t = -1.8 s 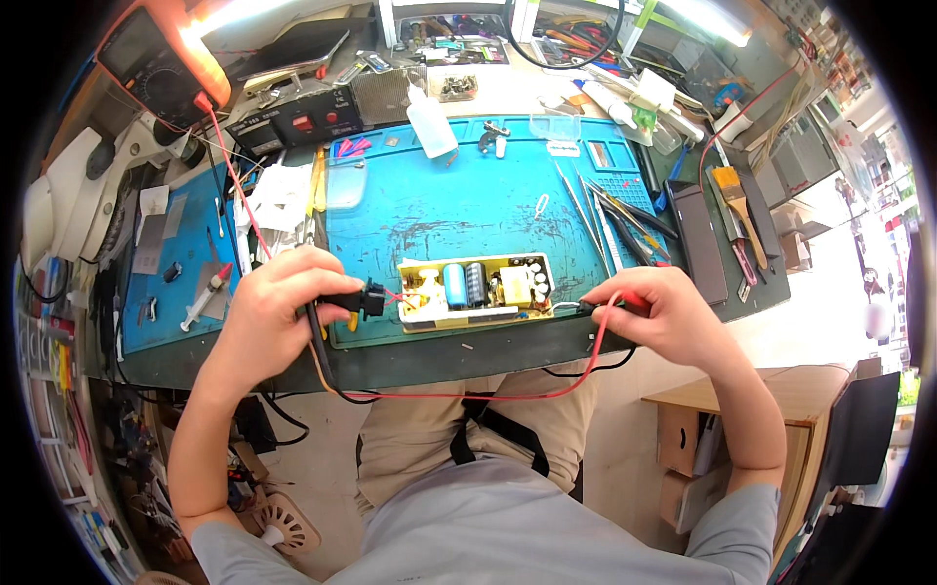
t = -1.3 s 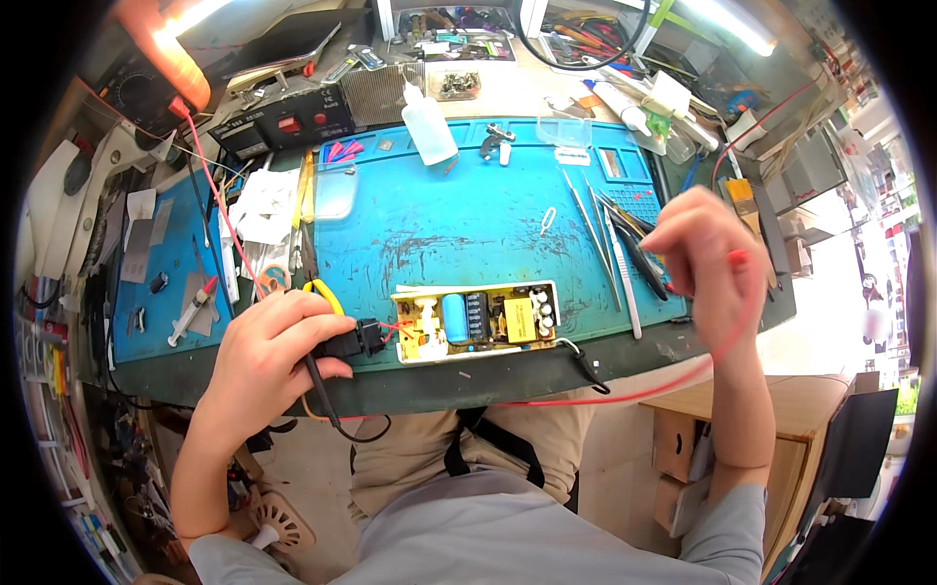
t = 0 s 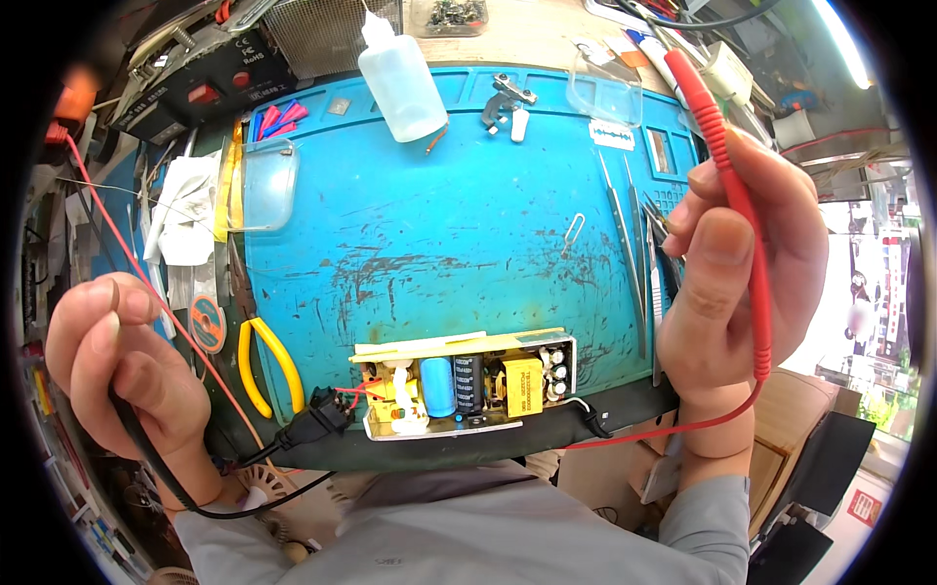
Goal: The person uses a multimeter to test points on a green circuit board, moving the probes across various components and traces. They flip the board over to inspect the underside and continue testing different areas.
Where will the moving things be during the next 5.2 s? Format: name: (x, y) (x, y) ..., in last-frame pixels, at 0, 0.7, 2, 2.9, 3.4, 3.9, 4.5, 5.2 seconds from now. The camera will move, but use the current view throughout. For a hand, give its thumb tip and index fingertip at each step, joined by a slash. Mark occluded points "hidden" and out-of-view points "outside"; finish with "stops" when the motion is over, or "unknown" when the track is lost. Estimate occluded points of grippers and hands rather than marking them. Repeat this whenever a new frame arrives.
red multimeter probe: (736, 197) (542, 264) (547, 266) (561, 368) (563, 367) (735, 265) (769, 251) (770, 264)
black multimeter probe: (120, 398) (100, 399) (99, 389) (92, 404) (87, 414) (86, 407) (93, 435) (81, 390)
left hand: (129, 386)/(104, 317) (96, 396)/(80, 304) (97, 385)/(84, 278) unknown
right hand: (718, 225)/(724, 113) (518, 413)/(518, 273) (514, 404)/(526, 276) (568, 404)/(554, 386) (562, 406)/(552, 381) (677, 309)/(689, 206) (799, 323)/(732, 170) (773, 263)/(721, 146)

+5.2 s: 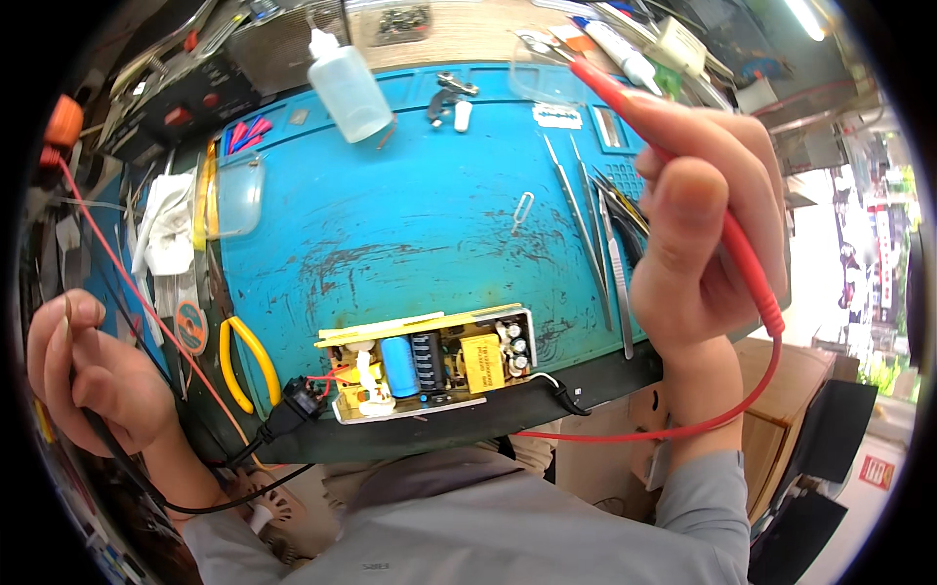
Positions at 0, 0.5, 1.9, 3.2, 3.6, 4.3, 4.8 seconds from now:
red multimeter probe: (703, 197) (687, 200) (648, 202) (681, 203) (690, 186) (678, 145) (686, 151)
black multimeter probe: (76, 388) (72, 365) (76, 359) (87, 374) (92, 382) (92, 421) (94, 409)
left hand: (80, 397)/(62, 320) (61, 349)/(53, 282) (65, 379)/(54, 283) (77, 406)/(56, 302) (91, 415)/(57, 300) (110, 462)/(59, 332) (122, 477)/(56, 347)
right hand: (695, 188)/(638, 95) (666, 168)/(642, 77) (598, 134)/(600, 65) (637, 104)/(675, 64) (624, 108)/(647, 66) (643, 131)/(640, 66) (655, 128)/(648, 67)

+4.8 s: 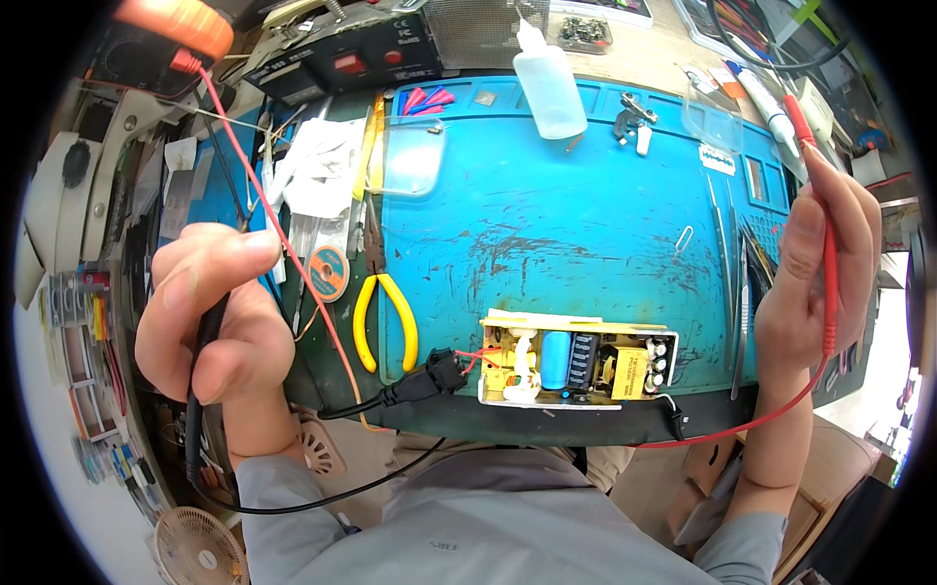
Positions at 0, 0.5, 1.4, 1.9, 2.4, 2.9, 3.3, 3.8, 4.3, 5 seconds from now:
red multimeter probe: (826, 227) (828, 232) (832, 252) (725, 464) (700, 455) (790, 342) (816, 276) (818, 264) stops
black multimeter probe: (206, 333) (213, 343) (220, 297) (186, 266) (171, 289) (160, 272) (171, 270) (173, 277) stops
left hand: (217, 412)/(172, 255) (202, 306)/(191, 232) (263, 250)/(269, 167) (173, 308)/(219, 163) (145, 285)/(189, 157) (146, 293)/(174, 163) (161, 311)/(184, 180) (167, 289)/(193, 184) (165, 278)/(193, 178) (167, 280)/(193, 178)
right hand: (808, 201)/(808, 146) (808, 201)/(810, 149) (824, 257)/(802, 170) (707, 536)/(743, 466) (683, 536)/(718, 470) (755, 415)/(806, 348) (756, 306)/(803, 270) (778, 304)/(799, 251) (794, 301)/(812, 234) (784, 282)/(811, 235)

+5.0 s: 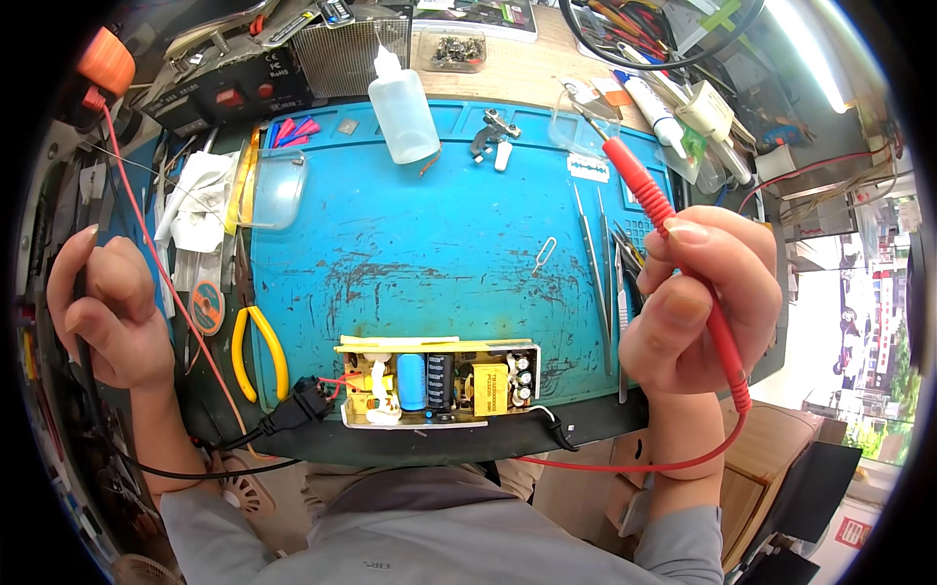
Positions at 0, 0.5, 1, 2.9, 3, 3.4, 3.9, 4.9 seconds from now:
right hand: (637, 285)/(672, 232) (657, 294)/(680, 217) (667, 310)/(687, 212) (643, 295)/(664, 210) (640, 293)/(662, 208) (638, 275)/(668, 210) (639, 274)/(661, 212) (621, 273)/(647, 212)

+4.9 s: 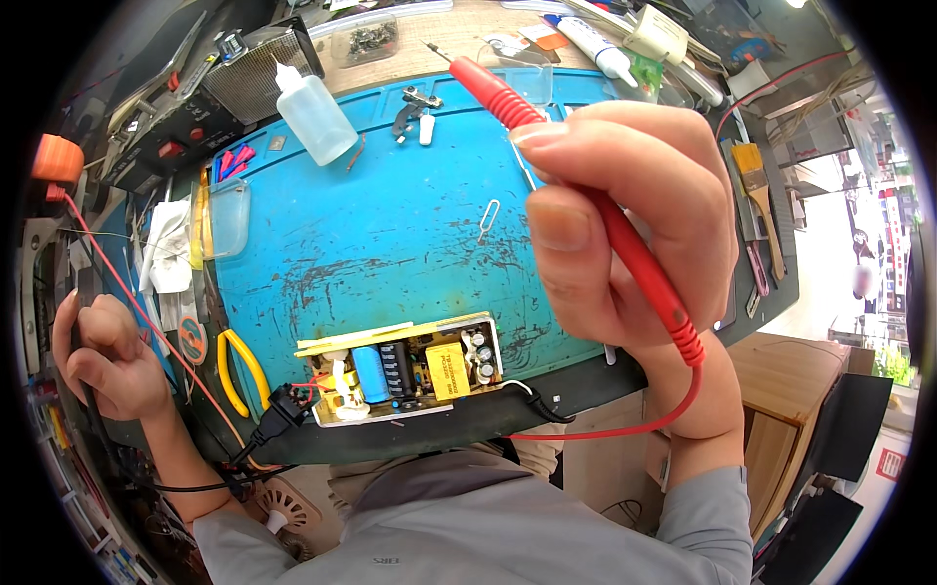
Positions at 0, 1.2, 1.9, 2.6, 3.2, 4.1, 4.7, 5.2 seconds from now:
power supply circuit board: (401, 371) (401, 371) (401, 371) (401, 371) (400, 366) (402, 408) (397, 346) (399, 335)
red multimeter probe: (593, 193) (590, 189) (564, 239) (644, 219) (577, 380) (609, 367) (587, 298) (585, 297)
black multimeter probe: hidden (78, 370) (79, 342) (115, 415) (263, 430) (227, 421) (231, 369) (230, 362)
black power cord plug: (280, 414) (280, 414) (280, 414) (280, 414) (280, 427) (249, 424) (250, 350) (257, 344)
right hand: (513, 224)/(530, 145) (517, 209)/(537, 135) (499, 154)/(547, 143) (570, 151)/(577, 95) (542, 393)/(563, 392) (573, 365)/(588, 381) (562, 299)/(571, 298) (557, 300)/(567, 291)

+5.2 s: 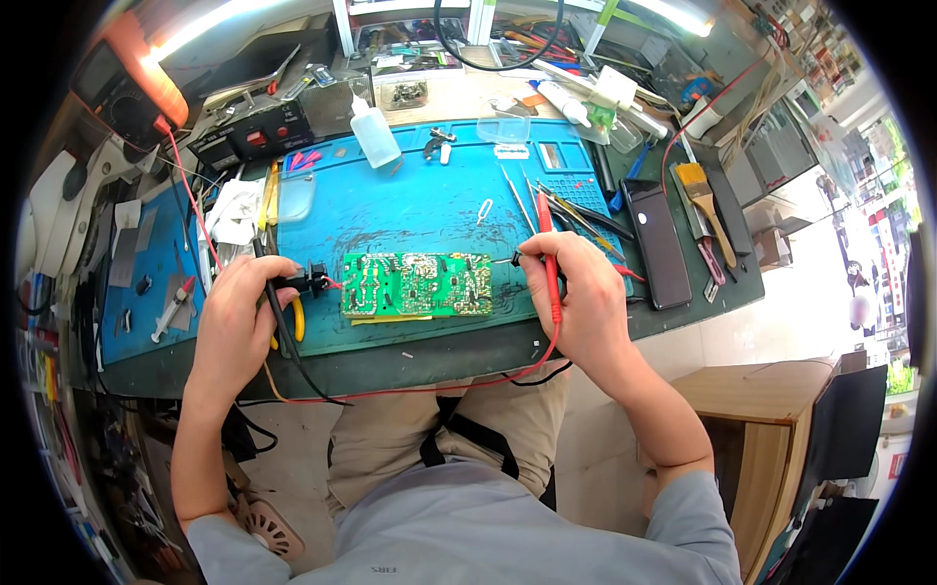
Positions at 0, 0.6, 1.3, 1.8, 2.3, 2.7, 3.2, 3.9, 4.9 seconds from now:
red multimeter probe: (550, 256) (549, 261) (572, 333) (570, 338) (568, 332) (577, 324) (569, 326) stops
black multimeter probe: (274, 300) (245, 319) (411, 384) (419, 384) (414, 386) (414, 379) (421, 379) (422, 377) (414, 377)
black power cord plug: (305, 282) (300, 304) stops
left hand: (279, 294)/(283, 273) (268, 289)/(263, 246) (452, 354)/(442, 331) (456, 361)/(447, 339) (447, 361)/(441, 343) (453, 358)/(442, 334) (453, 359)/(449, 334) (455, 356)/(448, 333) (452, 353)/(439, 331)
right hand: (532, 261)/(537, 249) (528, 271)/(530, 250) (543, 326)/(545, 306) (545, 342)/(548, 326) (554, 339)/(550, 326) (581, 317)/(554, 324) (552, 313)/(545, 324) (545, 307)/(542, 317) (550, 309)/(545, 316)

